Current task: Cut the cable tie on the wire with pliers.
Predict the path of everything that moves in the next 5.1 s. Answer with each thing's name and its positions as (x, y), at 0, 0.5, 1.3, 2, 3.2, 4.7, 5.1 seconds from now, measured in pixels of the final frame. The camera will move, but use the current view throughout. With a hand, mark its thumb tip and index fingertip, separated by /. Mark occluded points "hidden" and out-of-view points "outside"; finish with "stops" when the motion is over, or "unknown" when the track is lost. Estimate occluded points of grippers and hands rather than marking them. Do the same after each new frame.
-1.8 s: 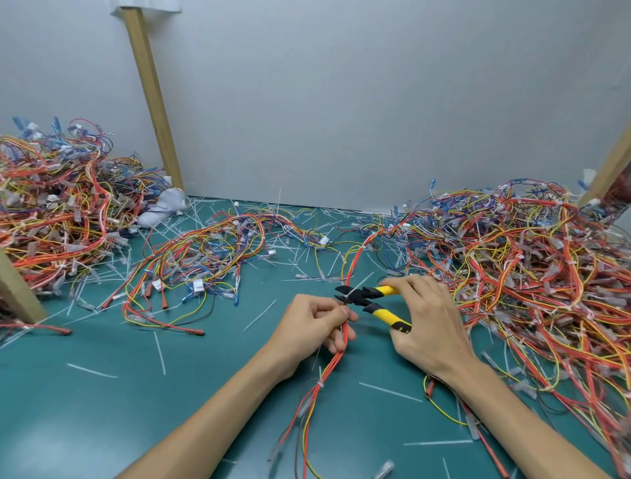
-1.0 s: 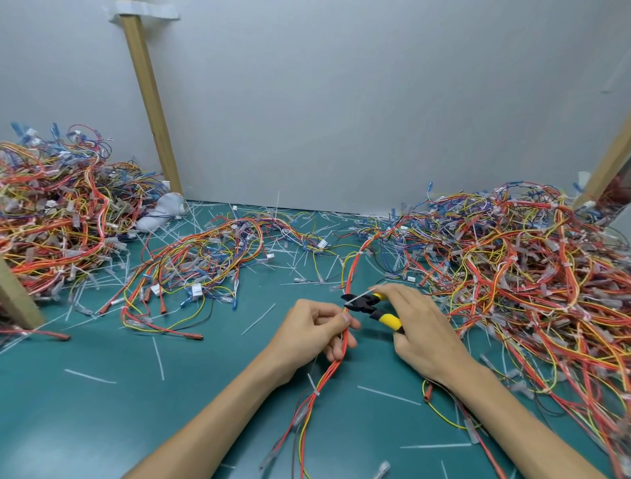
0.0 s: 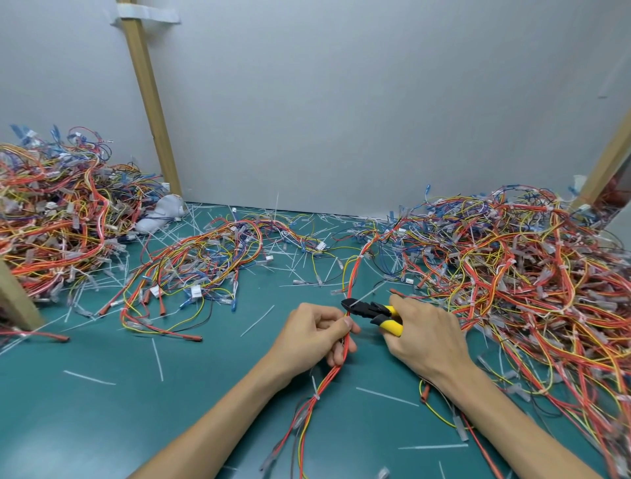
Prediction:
yellow-handled cutting pliers: (381, 315) (380, 311) (381, 317) (405, 282) (403, 300) (392, 302) (394, 300)
red and yellow wire harness: (347, 334) (346, 335) (346, 337) (346, 307) (364, 288) (358, 291) (355, 285)
left hand: (348, 319)/(357, 335) (347, 318)/(355, 335) (349, 320)/(355, 337) (337, 319)/(343, 286) (354, 312)/(364, 323) (336, 302)/(352, 317) (351, 311)/(363, 318)
right hand: (381, 325)/(398, 319) (386, 326)/(399, 314) (390, 330)/(404, 325) (399, 309)/(425, 285) (398, 313)/(351, 297) (388, 318)/(344, 302) (389, 315)/(346, 298)

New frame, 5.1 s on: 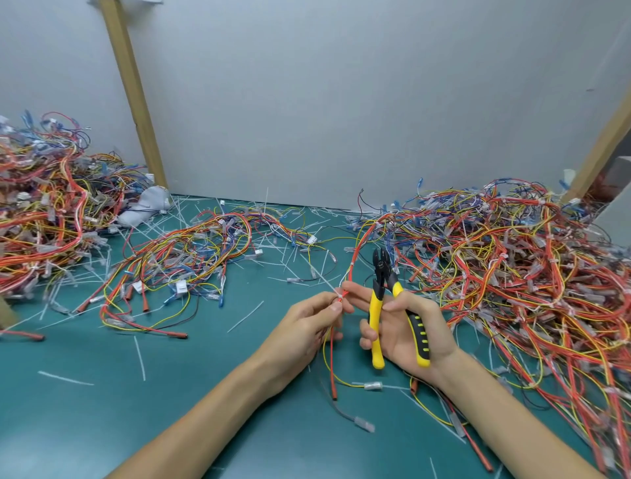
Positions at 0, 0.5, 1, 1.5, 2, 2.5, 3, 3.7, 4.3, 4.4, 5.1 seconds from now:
yellow-handled cutting pliers: (385, 294) (387, 295) (384, 295) (381, 297) (384, 290) (358, 308) (353, 311) (355, 307) (357, 316) stops
red and yellow wire harness: (346, 279) (346, 282) (348, 281) (341, 280) (306, 269) (299, 272) (298, 272) (300, 270) (292, 269) (291, 269) (280, 269)
left hand: (342, 306)/(354, 313) (350, 309)/(354, 310) (353, 310)/(346, 315) (346, 299)/(342, 294) (330, 295)/(321, 291) (322, 296)/(304, 300) (321, 298)/(300, 304) (325, 293)/(306, 276) (315, 280)/(312, 298) (314, 283)/(315, 296) (316, 288)/(316, 301)
right hand: (381, 310)/(337, 293) (383, 310)/(337, 296) (376, 303)/(334, 296) (372, 287)/(335, 299) (359, 308)/(362, 281) (364, 331)/(355, 289) (361, 334)/(353, 297) (362, 328)/(353, 315) (354, 297)/(349, 325) (354, 296)/(350, 323) (350, 299)/(338, 320)

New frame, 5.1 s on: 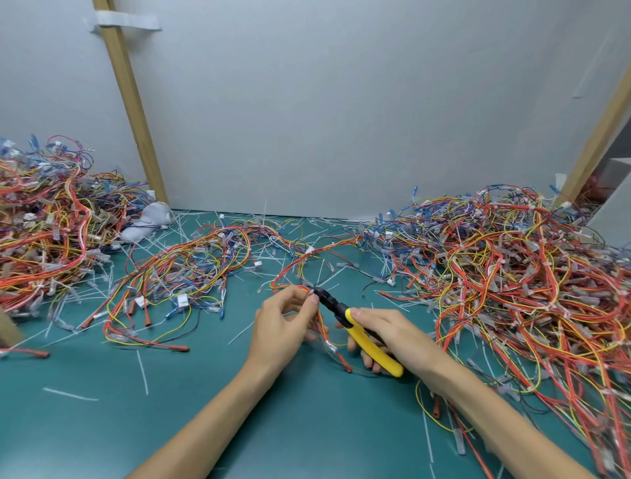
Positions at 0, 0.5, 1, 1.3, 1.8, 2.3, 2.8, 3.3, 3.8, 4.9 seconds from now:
yellow-handled cutting pliers: (355, 328) (355, 327) (352, 327) (353, 329) (354, 326) (354, 329) (355, 330) (353, 327) (355, 327) (351, 316)
right hand: (347, 308)/(336, 329) (349, 305)/(337, 333) (350, 309)/(342, 346) (345, 309)/(352, 354) (347, 308)/(347, 339) (347, 310)/(351, 350) (349, 313)/(356, 352) (346, 309)/(339, 338) (348, 307)/(343, 347) (348, 327)/(345, 307)

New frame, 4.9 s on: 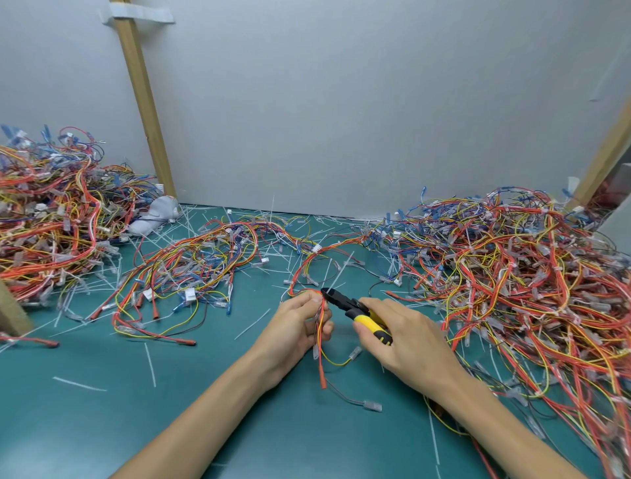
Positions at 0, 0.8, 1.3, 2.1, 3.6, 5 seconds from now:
right hand: (356, 326)/(353, 306) (359, 328)/(360, 317) (357, 329)/(356, 306) (356, 329)/(355, 308) (364, 328)/(392, 331) (371, 329)/(393, 332)

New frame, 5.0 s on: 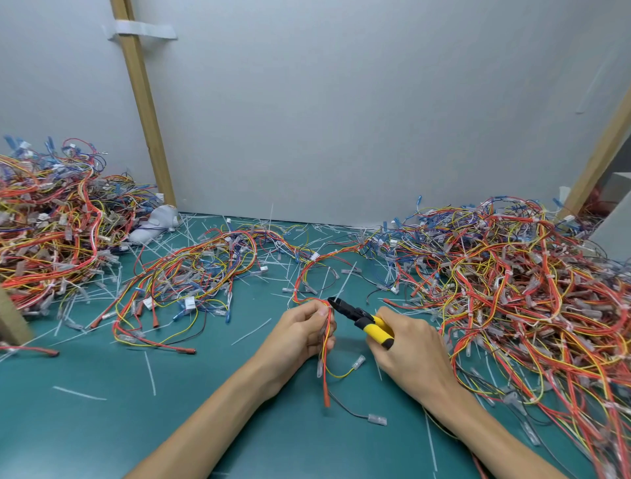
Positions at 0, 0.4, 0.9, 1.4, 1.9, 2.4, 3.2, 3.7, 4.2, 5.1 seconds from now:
yellow-handled cutting pliers: (367, 323) (386, 301) (427, 285) (406, 300) (390, 324) (407, 335) stops
red and yellow wire harness: (297, 293) (298, 293) (314, 297) (344, 308) (346, 305) (366, 327) (365, 336) (343, 353) (332, 356) (343, 356)
left hand: (329, 312)/(329, 325) (331, 313)/(330, 324) (342, 329)/(330, 342) (346, 353)/(342, 366) (346, 348)/(344, 363) (382, 401)/(378, 425) (323, 304)/(340, 304) (308, 290)/(334, 298) (335, 324)/(343, 292) (348, 352)/(372, 325)
right hand: (369, 337)/(390, 339) (377, 312)/(389, 317) (417, 286)/(398, 288) (381, 319)/(391, 279) (378, 318)/(375, 310) (365, 315)/(353, 311) (361, 324)/(351, 289) (357, 366)/(328, 345) (354, 351)/(333, 346) (377, 309)/(382, 276)

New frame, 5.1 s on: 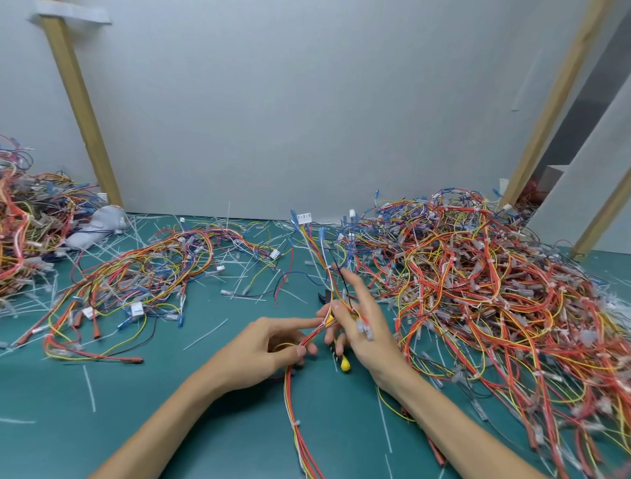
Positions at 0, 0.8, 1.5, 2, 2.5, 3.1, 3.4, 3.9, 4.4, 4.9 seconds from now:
yellow-handled cutting pliers: (341, 336) (341, 336) (341, 336) (341, 336) (341, 336) (330, 312) (337, 299) (295, 309) (290, 309) (300, 312)
red and yellow wire harness: (299, 351) (301, 351) (328, 356) (323, 363) (316, 367) (320, 360) (325, 358) (329, 373) (327, 376) (332, 381)
left hand: (304, 346)/(327, 318) (263, 283)/(261, 286) (257, 285)/(261, 301) (262, 283)/(255, 322) (263, 300)/(268, 305) (254, 298)/(262, 294) (249, 280)/(259, 296) (266, 291)/(274, 305) (270, 295)/(273, 297) (272, 295)/(273, 279)
right hand: (331, 302)/(336, 269) (331, 302)/(328, 270) (350, 337)/(302, 292) (346, 344)/(305, 295) (297, 348)/(288, 289) (322, 329)/(347, 300) (344, 307)/(342, 292) (304, 316)/(296, 306) (299, 319)/(299, 304) (303, 321)/(304, 314)

